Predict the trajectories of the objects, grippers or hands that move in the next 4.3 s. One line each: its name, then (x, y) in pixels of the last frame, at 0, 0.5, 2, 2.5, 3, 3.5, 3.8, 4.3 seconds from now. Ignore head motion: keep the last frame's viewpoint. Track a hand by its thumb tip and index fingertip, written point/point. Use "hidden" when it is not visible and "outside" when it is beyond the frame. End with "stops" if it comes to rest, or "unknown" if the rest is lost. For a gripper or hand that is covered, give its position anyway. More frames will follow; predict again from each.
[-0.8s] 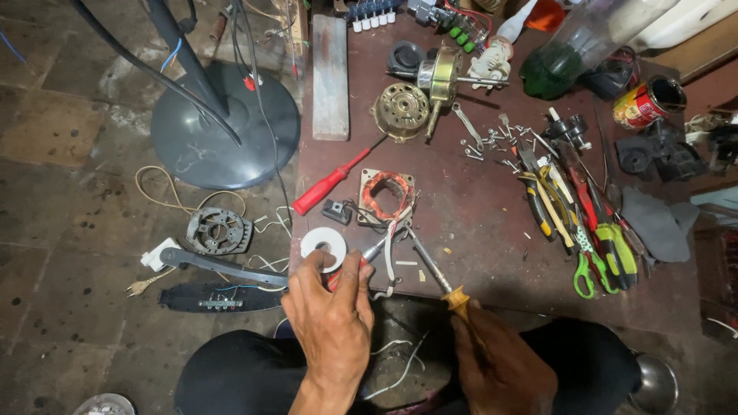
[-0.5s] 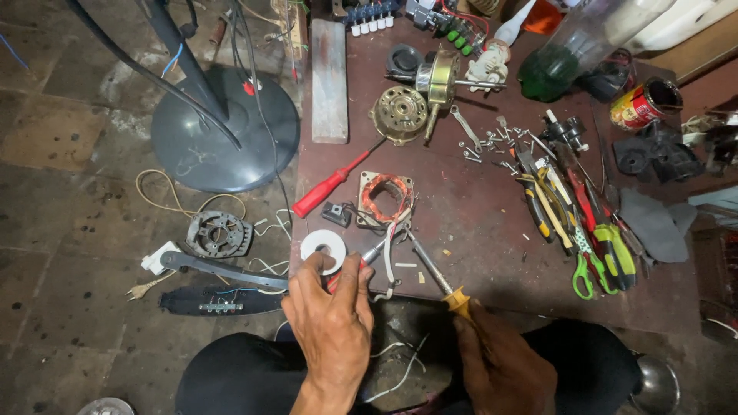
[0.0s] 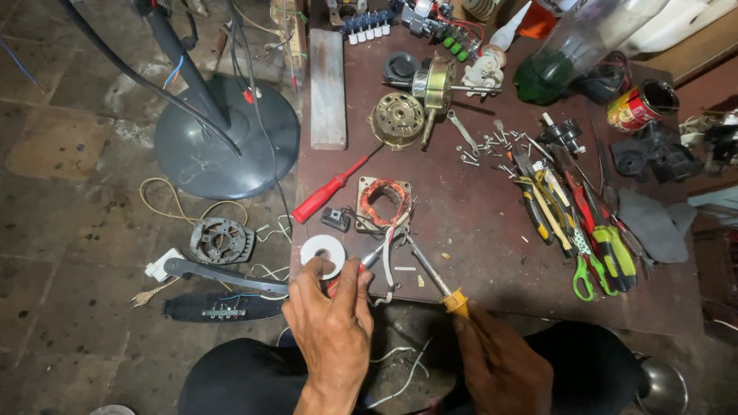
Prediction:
yellow-handled soldering iron: (454, 300) (453, 302) (450, 303) (451, 303) (452, 301) (452, 302) (457, 306) (466, 314)
right hand: (461, 332)/(472, 312) (456, 333)/(469, 313) (457, 336)/(467, 314) (456, 335)/(467, 317) (459, 335)/(470, 313) (459, 335)/(469, 313) (474, 335)/(470, 319) (493, 325)/(466, 327)

